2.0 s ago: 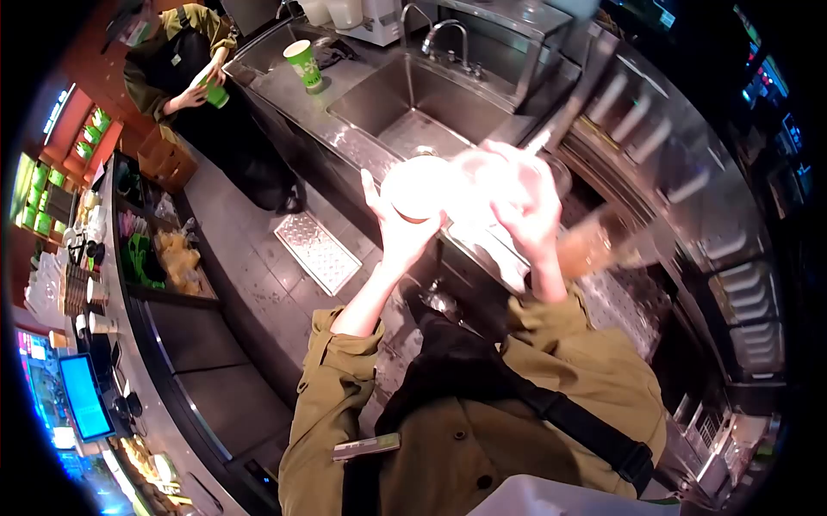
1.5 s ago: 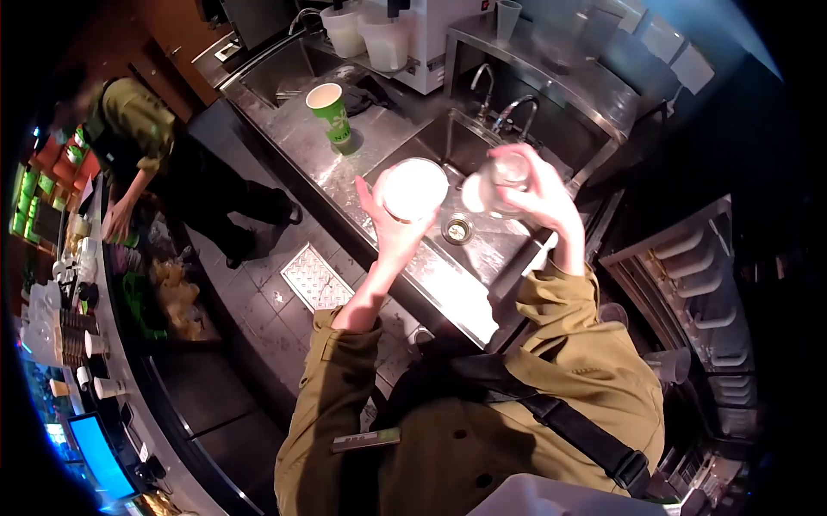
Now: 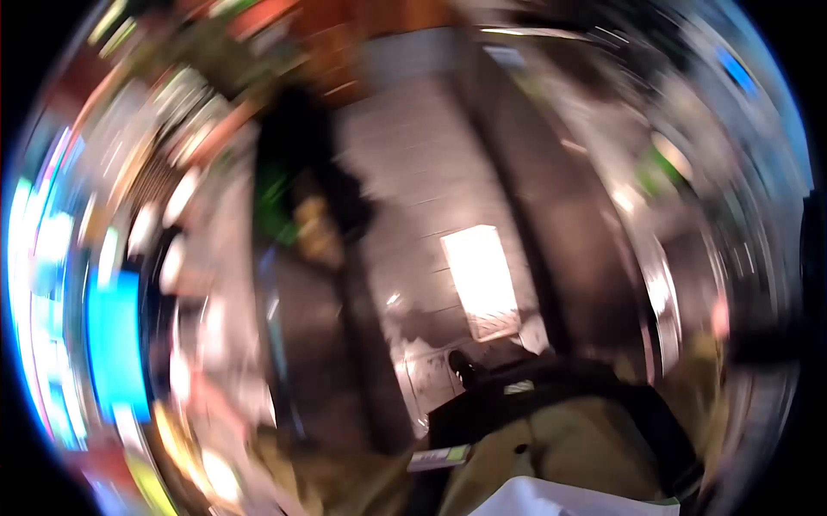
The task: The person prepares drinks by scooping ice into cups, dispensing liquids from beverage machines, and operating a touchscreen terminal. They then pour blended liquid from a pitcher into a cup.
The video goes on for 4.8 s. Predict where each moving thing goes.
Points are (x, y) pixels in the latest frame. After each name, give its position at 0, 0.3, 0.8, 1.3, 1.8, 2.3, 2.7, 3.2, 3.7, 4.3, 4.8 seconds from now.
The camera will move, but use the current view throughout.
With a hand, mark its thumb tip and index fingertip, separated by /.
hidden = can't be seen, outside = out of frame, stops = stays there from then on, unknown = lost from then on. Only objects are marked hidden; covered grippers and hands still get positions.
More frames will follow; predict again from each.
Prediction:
small clear mixing cup: hidden (719, 301) (696, 296) (675, 291) (677, 286) (693, 269) (707, 252) hidden hidden hidden hidden
translucent plastic pitcher: (679, 98) (679, 98) (679, 98) (679, 98) (679, 98) (679, 98) (679, 98) (681, 103) (682, 101) (661, 74) (611, 77)
left hand: (203, 314)/(177, 330) (531, 247)/(503, 224) (723, 249)/(720, 258) (693, 272)/(688, 272) (693, 277)/(687, 268) (684, 285)/(680, 276) (631, 102)/(624, 99) (682, 71)/(680, 83) (681, 77)/(678, 81) (655, 50)/(655, 57) (611, 59)/(608, 64)
right hand: (704, 298)/(707, 302) (717, 292)/(723, 302) (720, 290)/(730, 287) (663, 279)/(662, 276) (679, 282)/(673, 275) (729, 275)/(728, 290) (705, 248)/(713, 247) (727, 107)/(734, 103) (731, 57)/(734, 60) unknown

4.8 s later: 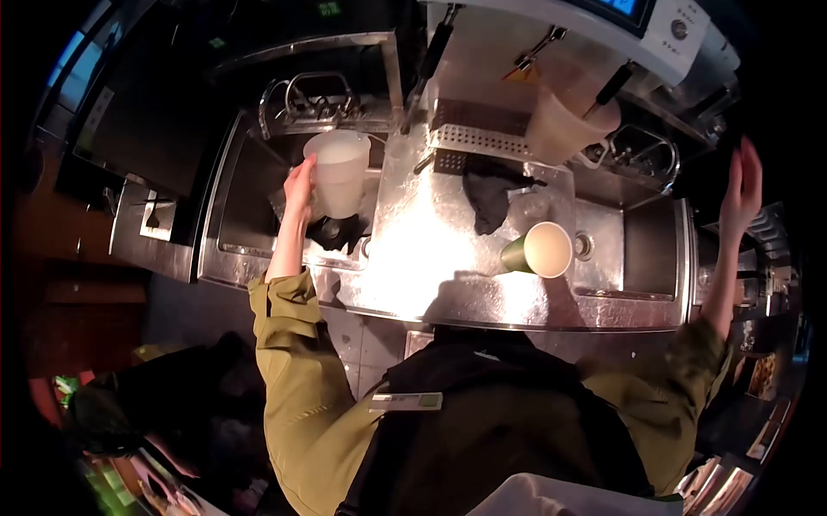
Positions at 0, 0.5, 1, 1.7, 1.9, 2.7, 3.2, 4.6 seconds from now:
translucent plastic pitcher: (337, 172) (302, 194) (597, 303) (735, 365) (754, 359) (784, 271) (779, 265) (769, 270)
left hand: (312, 160)/(314, 162) (327, 205)/(328, 177) (515, 270)/(493, 234) (745, 356)/(743, 353) (762, 354)/(761, 348) (787, 276)/(786, 266) (781, 272)/(781, 263) (737, 348)/(733, 349)
right hand: (738, 158)/(744, 140) (574, 294)/(612, 257) (643, 319)/(662, 313) (677, 391)/(675, 391) (655, 442)/(650, 445) unknown

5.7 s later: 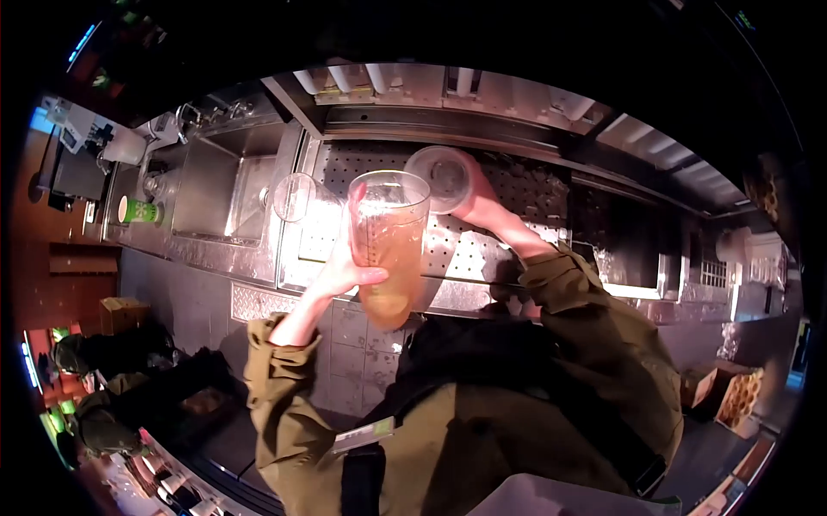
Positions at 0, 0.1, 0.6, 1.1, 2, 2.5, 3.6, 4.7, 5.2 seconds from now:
tall clear graduated shaker: (389, 248) (386, 273) (363, 297) (368, 280) (358, 281) (310, 366) outside (172, 413) (152, 192)
clear plastic serving cup: (439, 179) (428, 195) (420, 210) (429, 203) (428, 210) (383, 237) (205, 513) hidden hidden
left hand: (385, 273)/(362, 192) (376, 279)/(375, 208) (365, 281)/(378, 222) (379, 272)/(386, 209) (349, 305)/(341, 206) (350, 363)/(273, 354) outside (189, 418)/(157, 418) (158, 201)/(141, 188)
right hand: (435, 202)/(443, 152) (431, 214)/(437, 168) (425, 233)/(432, 184) (433, 231)/(443, 181) (429, 244)/(434, 190) (401, 278)/(380, 219) (216, 515)/(200, 508) (164, 392)/(163, 383) (179, 212)/(180, 179)

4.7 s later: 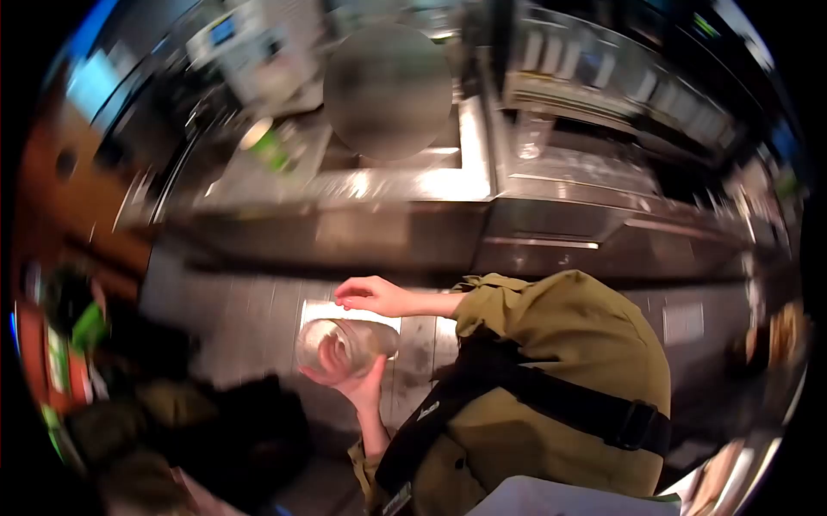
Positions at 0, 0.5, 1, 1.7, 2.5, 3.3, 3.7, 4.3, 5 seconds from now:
tall clear graduated shaker: (344, 348) (381, 96) (386, 111) (394, 122) (446, 108) hidden hidden hidden hidden
left hand: (381, 354)/(299, 363) (392, 103)/(363, 90) (388, 119)/(374, 98) (396, 133)/(383, 109) (434, 106)/(458, 116) (525, 149)/(526, 153) (741, 257)/(740, 259) (766, 284)/(765, 286) (796, 286)/(795, 286)
right hand: (345, 304)/(336, 297) (402, 127)/(406, 104) (414, 79)/(412, 75) (416, 97)/(420, 91) (512, 120)/(553, 121) (685, 198)/(699, 201) (722, 277)/(721, 281) (766, 282)/(764, 284) (793, 297)/(792, 298)

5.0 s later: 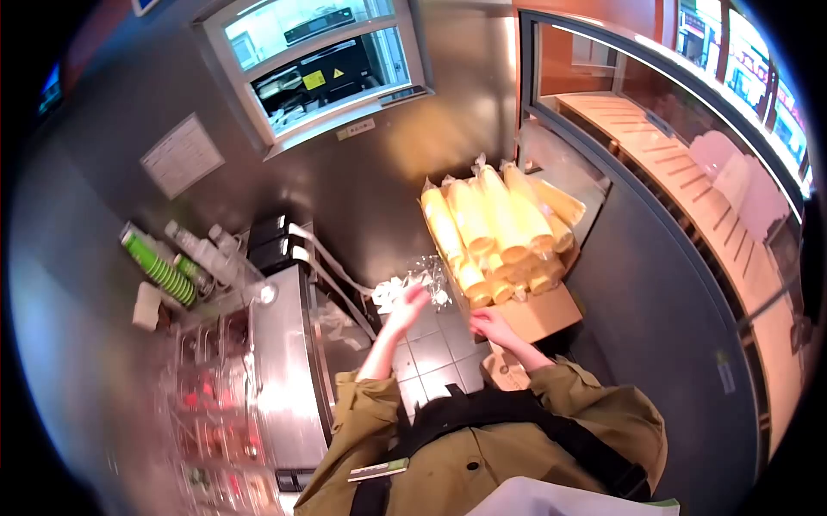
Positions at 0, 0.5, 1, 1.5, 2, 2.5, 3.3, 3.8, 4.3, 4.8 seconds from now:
black smartphone: (403, 97) (403, 97) (412, 101) (365, 135) (294, 229) (285, 474) hidden hidden hidden hidden
left hand: (427, 294)/(420, 286) (388, 110)/(372, 91) (394, 104)/(389, 101) (343, 133)/(359, 129) (278, 235)/(290, 217) (310, 515)/(278, 461) unknown
right hand: (471, 319)/(470, 313) (399, 125)/(404, 125) (424, 94)/(414, 104) (373, 129)/(372, 127) (320, 216)/(302, 215) (315, 414)/(313, 424) unknown

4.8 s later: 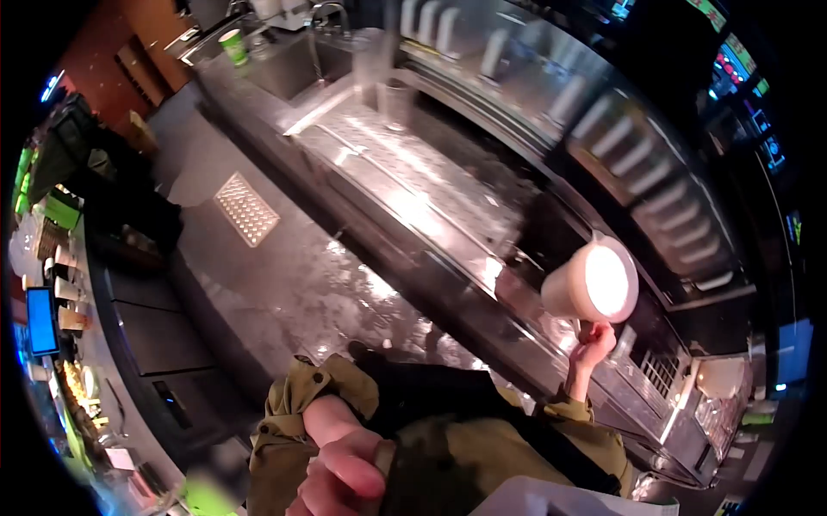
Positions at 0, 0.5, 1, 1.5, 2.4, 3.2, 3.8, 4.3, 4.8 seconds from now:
translucent plastic pitcher: (592, 281) (245, 97) (195, 66) (213, 49) (231, 11) (250, 4) (251, 5) (251, 5) hidden
black smartphone: (382, 472) (118, 175) (116, 102) (137, 66) (170, 23) (178, 15) (173, 18) (166, 27) (123, 79)
left hand: outside (91, 202)/(84, 187) (100, 114)/(99, 105) (124, 71)/(124, 65) (160, 25)/(161, 20) (169, 17)/(169, 12) (165, 20)/(165, 14) (160, 25)/(159, 19) (131, 60)/(126, 57)
right hand: (607, 322)/(593, 336) (277, 112)/(275, 124) (208, 74)/(206, 81) (217, 61)/(215, 66) (232, 20)/(228, 25) (250, 11)/(251, 12) outside (179, 31)/(181, 30) (109, 128)/(107, 129)

